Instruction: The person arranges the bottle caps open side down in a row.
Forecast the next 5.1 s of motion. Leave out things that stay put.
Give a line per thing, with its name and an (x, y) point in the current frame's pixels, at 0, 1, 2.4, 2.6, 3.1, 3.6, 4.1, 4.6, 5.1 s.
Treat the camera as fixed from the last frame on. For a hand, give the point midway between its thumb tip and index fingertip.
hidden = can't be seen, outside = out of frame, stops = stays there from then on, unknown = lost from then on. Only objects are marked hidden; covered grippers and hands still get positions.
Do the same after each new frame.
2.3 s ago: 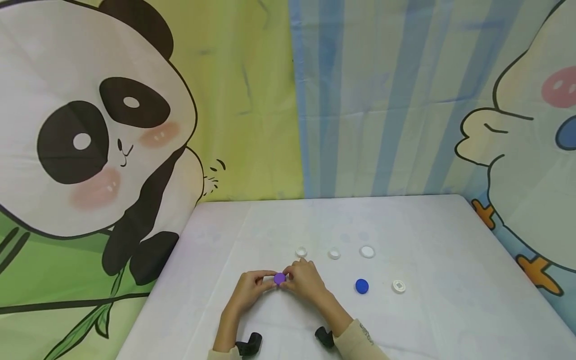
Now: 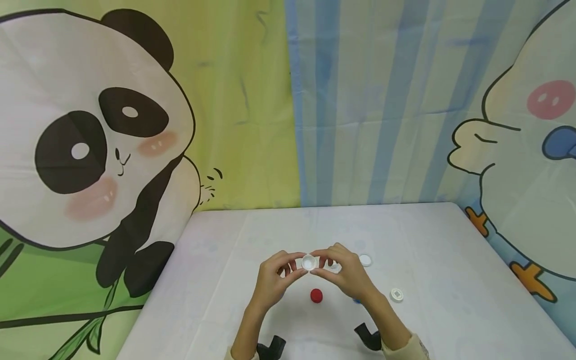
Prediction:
white bottle cap with blue logo: (309, 263) (320, 279) (321, 287) (321, 289) (324, 286) (314, 274) (304, 257) (302, 263) (304, 262)
left hand: (303, 265) (315, 281) (315, 290) (315, 292) (317, 288) (309, 276) (300, 259) stops
right hand: (310, 265) (323, 284) (323, 289) (323, 290) (325, 289) (315, 276) (304, 260) (303, 264) (307, 259)

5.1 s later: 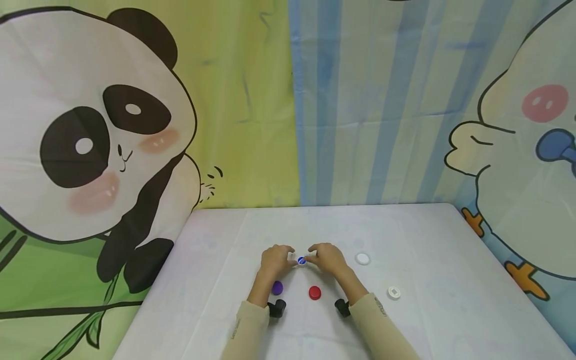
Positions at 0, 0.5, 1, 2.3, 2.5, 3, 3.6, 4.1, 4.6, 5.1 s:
small white bottle cap: (330, 259) (330, 259) (332, 258) (345, 269) (345, 272) (344, 273) (346, 273) (346, 275) (346, 271) (345, 250)
left hand: (294, 258) (323, 257) (327, 260) (334, 270) (334, 275) (335, 275) (337, 275) (338, 278) (337, 275) (338, 252)
right hand: (306, 256) (333, 256) (333, 262) (344, 276) (343, 277) (343, 278) (346, 276) (345, 278) (346, 276) (344, 254)

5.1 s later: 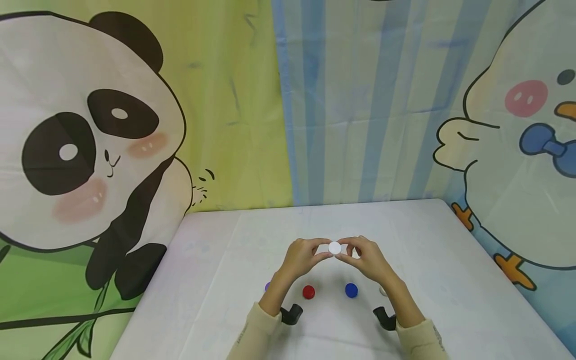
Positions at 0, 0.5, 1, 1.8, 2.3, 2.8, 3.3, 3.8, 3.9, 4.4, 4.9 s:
small white bottle cap: (335, 248) (329, 257) (330, 262) hidden hidden hidden hidden (333, 263) stops
large white bottle cap: (355, 255) (355, 255) (355, 255) (355, 255) (358, 255) (359, 252) (365, 244) (359, 262) (358, 263) (354, 268) (354, 266)
left hand: (330, 251) (325, 260) (326, 264) (349, 251) (351, 255) (354, 254) (357, 248) (350, 267) (350, 268) (346, 271) (344, 268)
right hand: (336, 252) (330, 262) (331, 266) (362, 253) (362, 256) (362, 255) (367, 249) (359, 267) (358, 268) stops

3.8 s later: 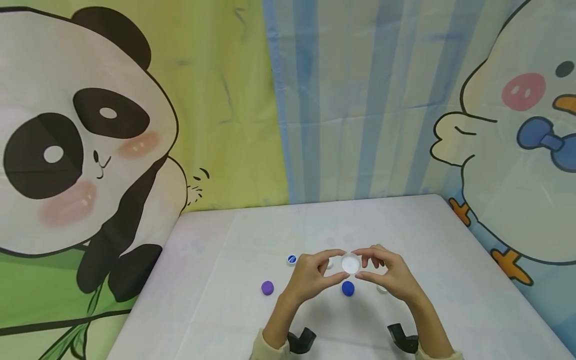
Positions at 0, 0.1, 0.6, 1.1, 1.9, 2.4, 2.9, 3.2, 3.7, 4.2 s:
large white bottle cap: (351, 264) (350, 265) (347, 269) (347, 267) (346, 269) (346, 269) (345, 276) (346, 275) (348, 272) (355, 263)
left hand: (345, 267) (344, 268) (341, 271) (339, 268) (339, 273) (337, 274) (338, 279) (339, 278) (340, 276) (348, 265)

